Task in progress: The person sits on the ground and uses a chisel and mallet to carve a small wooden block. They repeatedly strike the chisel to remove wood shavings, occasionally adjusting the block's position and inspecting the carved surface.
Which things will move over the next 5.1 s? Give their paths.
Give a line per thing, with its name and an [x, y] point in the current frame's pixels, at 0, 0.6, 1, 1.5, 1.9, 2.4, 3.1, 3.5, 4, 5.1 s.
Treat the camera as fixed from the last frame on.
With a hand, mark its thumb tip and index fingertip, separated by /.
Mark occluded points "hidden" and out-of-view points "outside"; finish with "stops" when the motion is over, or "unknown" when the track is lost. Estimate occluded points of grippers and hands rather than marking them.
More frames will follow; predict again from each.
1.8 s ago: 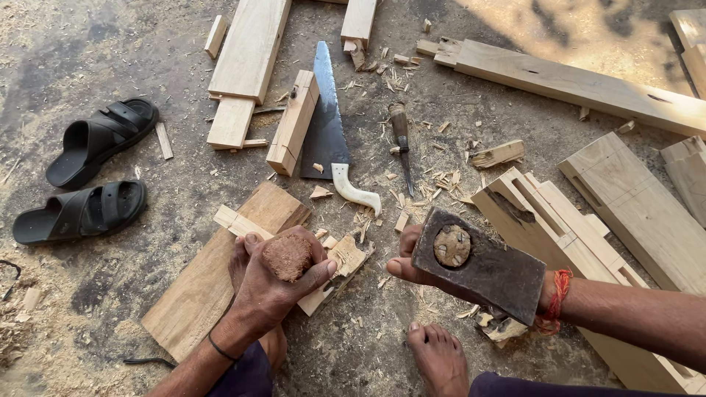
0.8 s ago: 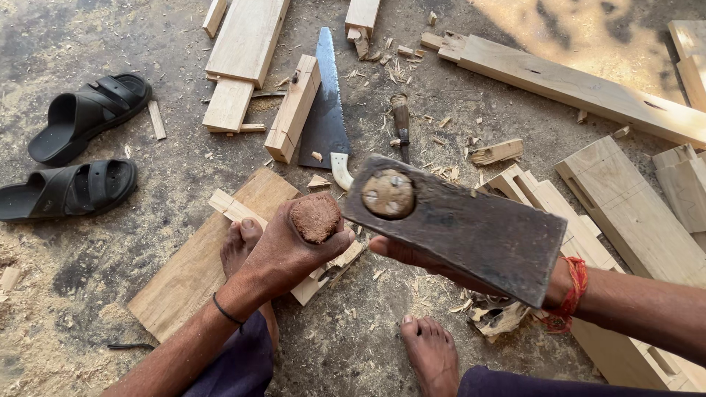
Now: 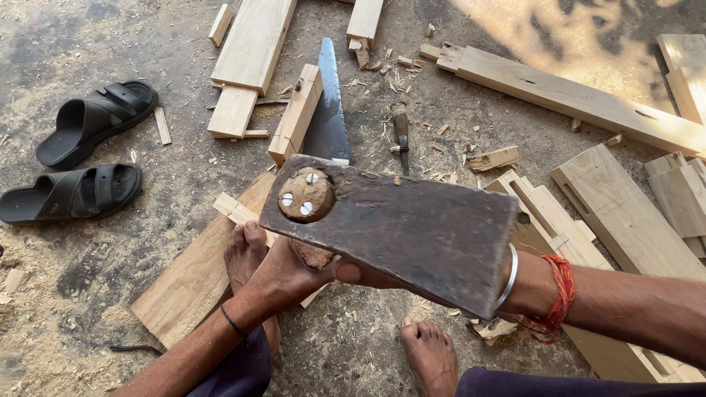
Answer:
iron adze hammer with wooden handle: [386, 232] [351, 248] [480, 252] [481, 243] [443, 210] [454, 192] [422, 184] [452, 200] [470, 242] [370, 286]
wide chisel with frayed wooden handle: [314, 256] [314, 242] [313, 233] [202, 160] hidden outside [113, 388] [173, 287] [231, 270] hidden
left hand: [350, 267]/[343, 237] [349, 282]/[347, 258] [349, 240]/[332, 238] [230, 160]/[226, 126] unknown
right hand: [412, 343]/[405, 319] [405, 331]/[402, 308] [399, 301]/[403, 288] [406, 258]/[410, 261] [398, 239]/[393, 224] [397, 216]/[388, 205] [377, 213]/[375, 209] [397, 227]/[401, 227] [388, 271]/[395, 264] [360, 307]/[353, 291]

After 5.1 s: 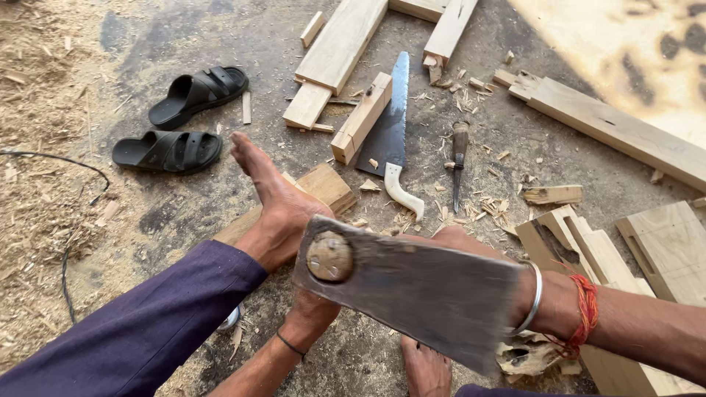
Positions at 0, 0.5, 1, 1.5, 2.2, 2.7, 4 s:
iron adze hammer with wooden handle: [403, 289] [374, 252] [364, 250] [347, 233] [408, 216] [390, 226] [360, 227]
left hand: [361, 259]/[352, 242] [382, 259]/[372, 241] [372, 273]/[364, 255] [360, 278]/[351, 254] [343, 256]/[330, 252] [335, 265]/[324, 250] [363, 255]/[359, 236]
right hand: [389, 305]/[385, 290] [394, 278]/[385, 258] [388, 294]/[404, 290] [402, 344]/[406, 324] [403, 287]/[385, 263] [372, 314]/[358, 290] [376, 278]/[398, 277]

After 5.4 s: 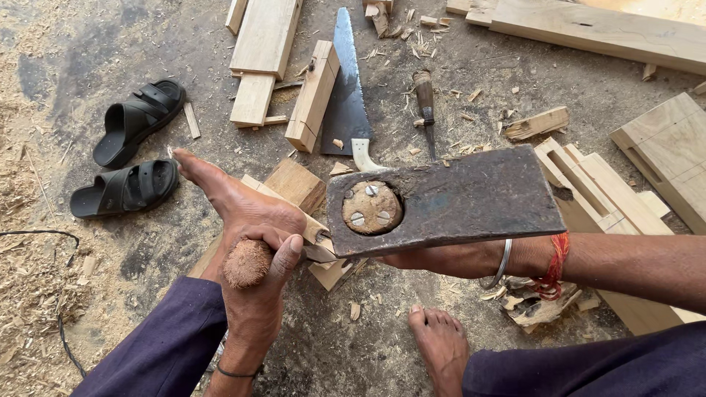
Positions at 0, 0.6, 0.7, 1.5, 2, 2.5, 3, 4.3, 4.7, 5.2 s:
iron adze hammer with wooden handle: [441, 204] [429, 204] [429, 204] [388, 225] [281, 263] [295, 249] [333, 218] [393, 238] [465, 221] [465, 212]
wide chisel with frayed wooden handle: [256, 261] [250, 262] [250, 262] [267, 278] hidden hidden hidden [324, 316] [242, 273] [246, 270]
left hand: [296, 243]/[282, 243] [294, 244]/[276, 247] [294, 245]/[276, 248] [309, 263]/[297, 259] [315, 284]/[308, 271] [326, 269]/[319, 256] [325, 251]/[321, 242] [355, 286]/[336, 263] [283, 259]/[269, 256] [289, 254]/[272, 252]
right hand: [424, 327]/[420, 309] [423, 330]/[420, 312] [423, 330]/[420, 313] [421, 328]/[417, 310] [423, 331]/[419, 315] [421, 321]/[415, 300] [403, 306]/[397, 280] [423, 323]/[419, 298] [429, 322]/[423, 301] [429, 327]/[422, 308]

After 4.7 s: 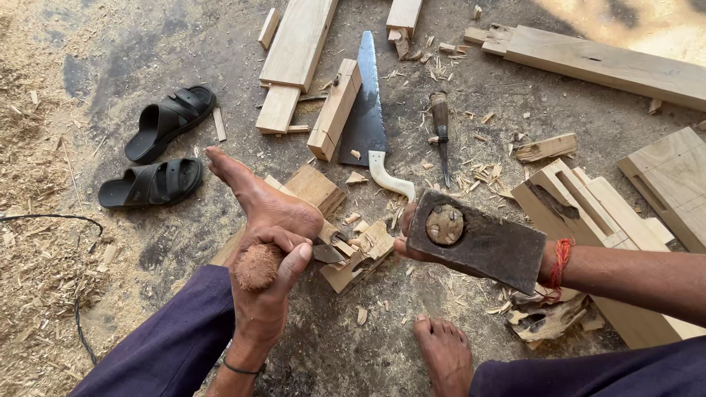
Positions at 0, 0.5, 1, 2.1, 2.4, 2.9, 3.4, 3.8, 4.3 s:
iron adze hammer with wooden handle: [472, 239] [473, 230] [480, 231] [329, 225] [371, 213] [368, 222] [310, 258] [332, 239] [346, 224]
wide chisel with frayed wooden handle: [265, 265] [267, 264] [275, 260] [272, 258] [272, 258] [278, 265] [298, 276] [314, 285] [335, 296]
left hand: [303, 254]/[290, 251] [308, 251]/[292, 248] [314, 245]/[303, 245] [333, 252]/[315, 229] [306, 245]/[298, 224] [318, 253]/[307, 235] [309, 266]/[305, 257] [329, 253]/[330, 251] [362, 271]/[350, 266]
right hand: [432, 337]/[427, 316] [432, 343]/[426, 323] [434, 340]/[428, 321] [428, 332]/[424, 312] [428, 330]/[424, 312] [430, 333]/[428, 318] [429, 335]/[428, 325] [427, 331]/[432, 326] [361, 268]/[365, 256]

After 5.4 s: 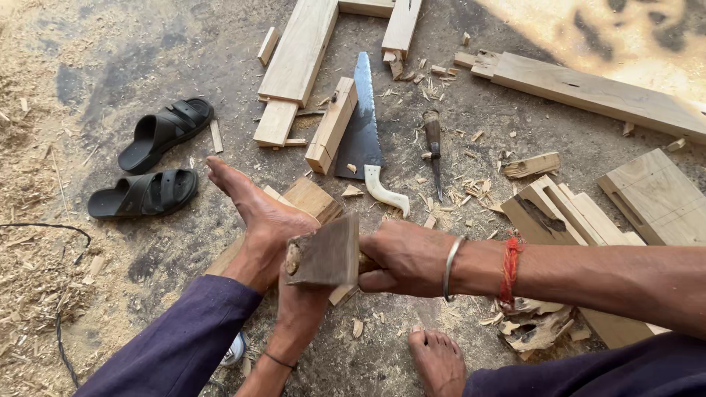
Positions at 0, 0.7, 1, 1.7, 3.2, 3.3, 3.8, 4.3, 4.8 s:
iron adze hammer with wooden handle: [327, 254] [410, 204] [477, 198] [468, 189] [484, 222] [483, 218] [489, 187] [512, 187] [517, 178]
wide chisel with frayed wooden handle: hidden [317, 310] [285, 267] [377, 356] stops
small pale wooden block: [278, 197] [278, 197] [278, 197] [278, 197] [305, 218] [307, 218] [309, 222] [339, 242] [340, 251]
left hand: [335, 275]/[333, 265] [357, 287]/[343, 289] [337, 255]/[323, 260] [315, 223]/[301, 196] [313, 238]/[330, 227] [316, 233]/[336, 223] [322, 230]/[338, 227] [334, 230]/[342, 228] [337, 233]/[340, 228]
right hand: [361, 292]/[365, 286] [399, 251]/[396, 245] [447, 230]/[424, 212] [452, 218]/[424, 213] [441, 237]/[429, 223] [443, 235]/[430, 220] [451, 218]/[429, 211] [453, 221]/[448, 218] [459, 214]/[455, 218]

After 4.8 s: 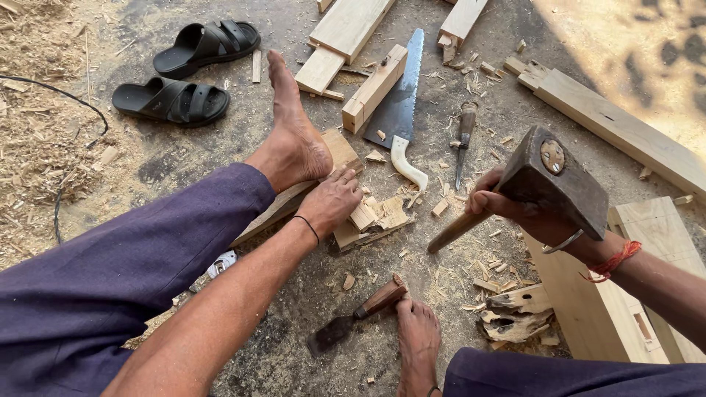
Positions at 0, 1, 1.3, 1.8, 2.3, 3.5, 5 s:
iron adze hammer with wooden handle: [548, 180] [528, 179] [536, 178] [539, 179] [535, 177] [552, 102] [508, 140]
wide chisel with frayed wooden handle: [360, 313] [389, 282] [362, 183] [394, 144] [387, 126] [386, 154] [386, 153]
small pale wooden block: [355, 207] [329, 171] stops
left hand: [349, 195]/[353, 192] [392, 302]/[397, 270] [380, 163]/[375, 153] [438, 161]/[421, 150] [440, 168]/[401, 118] [428, 172]/[419, 161] [413, 167]/[400, 170]
right hand: [482, 200]/[475, 204] [460, 202]/[457, 206] [469, 198]/[463, 202] [467, 200]/[464, 206] [466, 200]/[461, 205] [509, 151]/[509, 160] [446, 185]/[473, 207]

